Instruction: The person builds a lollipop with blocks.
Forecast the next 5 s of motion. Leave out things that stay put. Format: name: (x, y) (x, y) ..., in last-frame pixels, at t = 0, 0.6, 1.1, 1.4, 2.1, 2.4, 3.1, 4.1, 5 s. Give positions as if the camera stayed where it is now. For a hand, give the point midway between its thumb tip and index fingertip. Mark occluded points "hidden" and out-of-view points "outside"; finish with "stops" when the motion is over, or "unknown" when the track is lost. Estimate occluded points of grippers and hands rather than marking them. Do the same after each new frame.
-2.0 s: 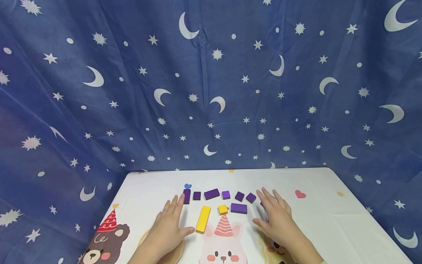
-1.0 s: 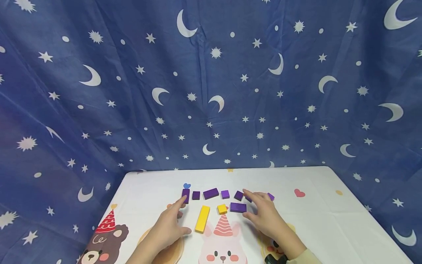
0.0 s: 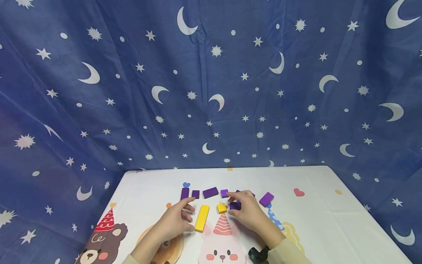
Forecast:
long yellow block: (202, 218) (202, 218) (202, 218) (202, 218) (202, 218) (202, 218) (201, 216) (208, 221) (210, 225)
small yellow square block: (222, 208) (222, 208) (222, 208) (222, 208) (221, 208) (221, 208) (222, 207) (227, 208) (228, 215)
left hand: (195, 213) (198, 215) (200, 216) (201, 217) (201, 218) (201, 218) (200, 217) (206, 222) (209, 227)
right hand: (227, 202) (223, 204) (221, 207) (221, 207) (221, 208) (221, 208) (222, 207) (227, 210) (228, 216)

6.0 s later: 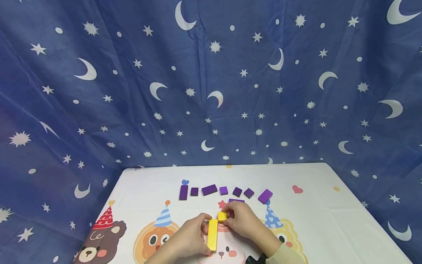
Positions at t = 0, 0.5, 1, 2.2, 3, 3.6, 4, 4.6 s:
small yellow square block: (222, 216) (220, 217) (217, 216) (214, 218) stops
right hand: (222, 219) (220, 218) (217, 219) (214, 218) stops

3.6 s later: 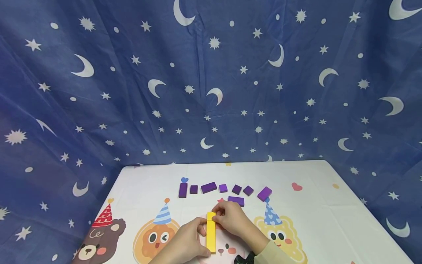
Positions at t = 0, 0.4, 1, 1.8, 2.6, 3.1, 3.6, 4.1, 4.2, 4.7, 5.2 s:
left hand: (209, 238) (209, 238) (209, 238) (209, 238) (209, 239) (209, 239) (209, 238) (209, 238) (209, 237) (209, 231) (210, 227)

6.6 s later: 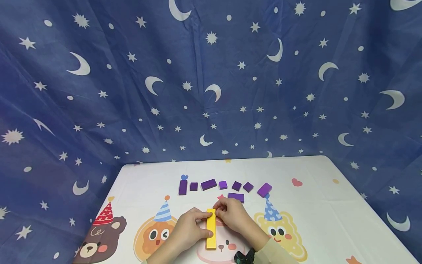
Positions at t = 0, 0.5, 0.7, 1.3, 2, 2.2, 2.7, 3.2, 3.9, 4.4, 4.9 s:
right hand: (214, 211) (213, 212) (213, 211) (216, 208) (223, 203) (226, 202) (232, 200) (239, 200) stops

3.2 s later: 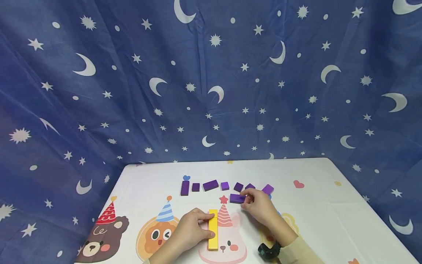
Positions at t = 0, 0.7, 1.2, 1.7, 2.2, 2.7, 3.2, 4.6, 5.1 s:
purple rectangular block: (238, 199) (238, 199) (238, 199) (238, 199) (238, 199) (233, 200) (225, 201) (215, 205) (213, 205)
right hand: (241, 201) (245, 199) (244, 199) (242, 200) (242, 200) (237, 200) (230, 202) (219, 205) (219, 207)

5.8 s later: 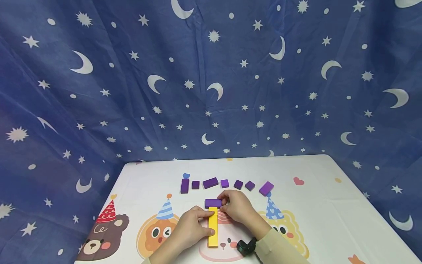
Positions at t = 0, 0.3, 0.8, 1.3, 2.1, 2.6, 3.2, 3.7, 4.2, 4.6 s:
left hand: (214, 223) (214, 223) (214, 223) (214, 222) (211, 214) stops

